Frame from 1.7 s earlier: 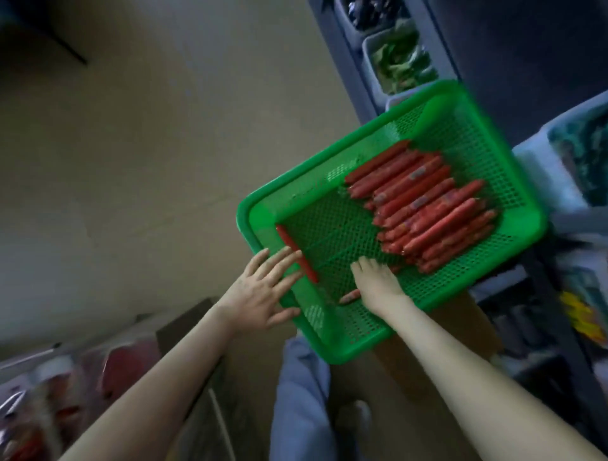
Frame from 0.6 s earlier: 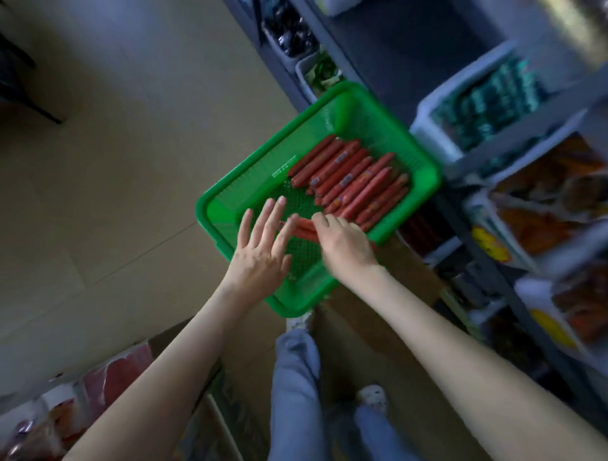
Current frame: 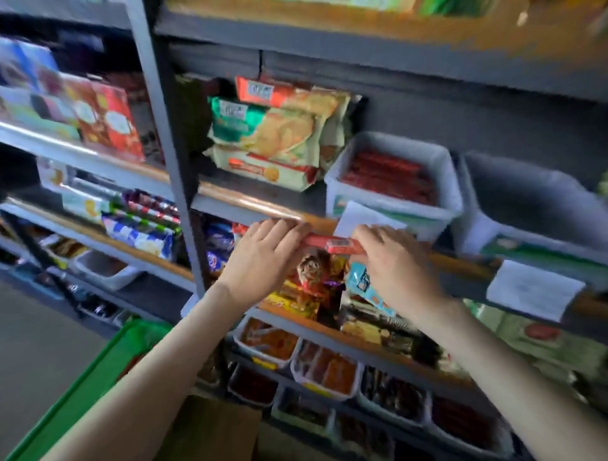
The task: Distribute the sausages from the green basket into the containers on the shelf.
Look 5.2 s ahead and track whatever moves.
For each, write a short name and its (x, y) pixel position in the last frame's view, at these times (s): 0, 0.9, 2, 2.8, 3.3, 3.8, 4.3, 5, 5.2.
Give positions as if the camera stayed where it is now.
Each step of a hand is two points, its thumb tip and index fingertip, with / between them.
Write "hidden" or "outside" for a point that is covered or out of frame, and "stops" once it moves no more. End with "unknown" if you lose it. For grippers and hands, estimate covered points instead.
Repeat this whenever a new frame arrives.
small bunch of thin red sausages: (342, 245) (368, 193) hidden hidden hidden hidden hidden hidden hidden
bunch of red sausages: hidden hidden hidden hidden (165, 377) (165, 377) (169, 376) (182, 346) (228, 324)
left hand: (305, 243)/(304, 219) (337, 186)/(338, 166) (290, 226)/(285, 193) (56, 448)/(46, 420) (73, 446)/(63, 419) (89, 438)/(88, 404) (77, 447)/(76, 406) (138, 367)/(145, 351) (193, 345)/(195, 320)
right hand: (372, 255)/(364, 247) (381, 201)/(366, 186) (315, 182)/(315, 151) (153, 380)/(126, 363) (146, 381)/(129, 378) (155, 381)/(138, 374) (158, 381)/(152, 385) (165, 352)/(161, 351) (205, 325)/(207, 324)

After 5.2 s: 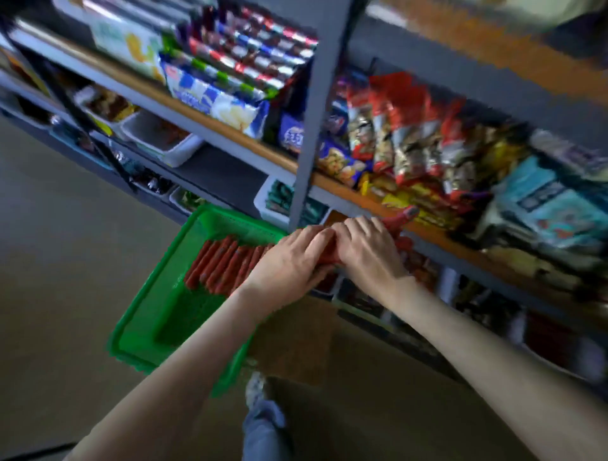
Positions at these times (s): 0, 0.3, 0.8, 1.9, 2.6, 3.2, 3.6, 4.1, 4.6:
bunch of red sausages: (363, 238) outside outside outside outside outside outside hidden hidden
left hand: (334, 263)/(330, 231) outside outside outside outside outside outside (455, 393)/(426, 342) (139, 379)/(129, 343)
right hand: (341, 238)/(340, 237) outside unknown

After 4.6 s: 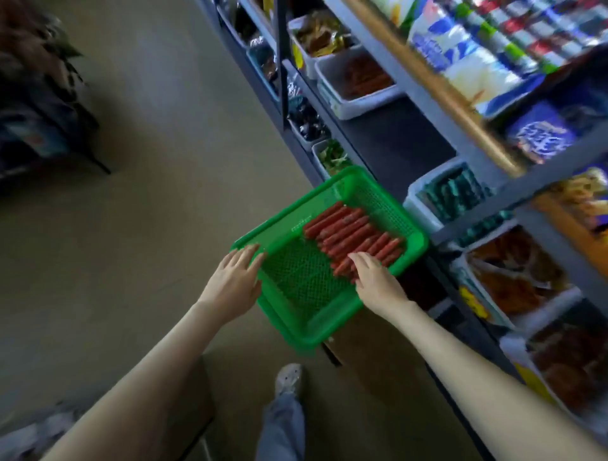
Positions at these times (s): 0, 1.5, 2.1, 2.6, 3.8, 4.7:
bunch of red sausages: (366, 256) (607, 324) hidden hidden hidden hidden
left hand: (250, 295)/(256, 259) (555, 303)/(558, 268) unknown
right hand: (356, 275)/(349, 250) (591, 299)/(575, 289) unknown

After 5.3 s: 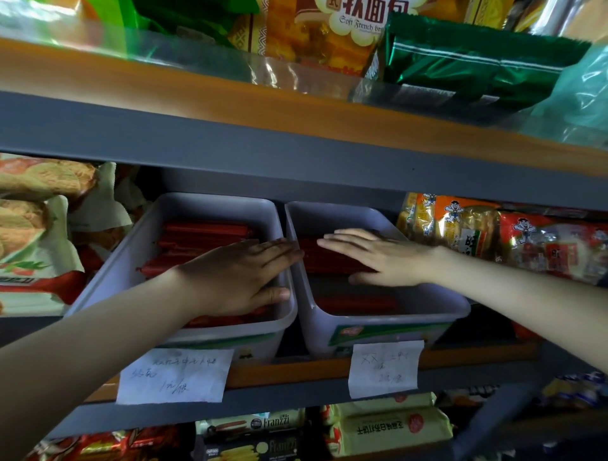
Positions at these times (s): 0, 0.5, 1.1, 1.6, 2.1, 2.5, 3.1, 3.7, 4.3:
left hand: (295, 292)/(307, 242) (288, 287)/(307, 241) (266, 317)/(247, 250) unknown

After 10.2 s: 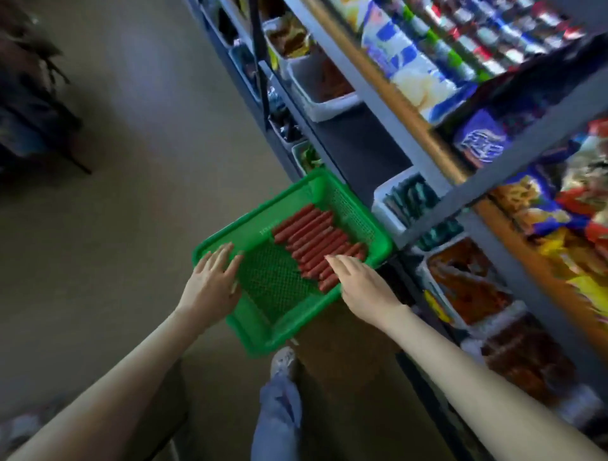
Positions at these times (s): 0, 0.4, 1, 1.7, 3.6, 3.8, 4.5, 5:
bunch of red sausages: hidden (313, 239) (307, 235) (416, 275) hidden hidden hidden hidden
left hand: (229, 302)/(233, 264) (244, 258)/(237, 221) (249, 249)/(237, 220) (360, 273)/(372, 246) unknown
right hand: (346, 279)/(328, 249) (301, 247)/(297, 223) (314, 244)/(306, 239) (403, 263)/(396, 256) unknown

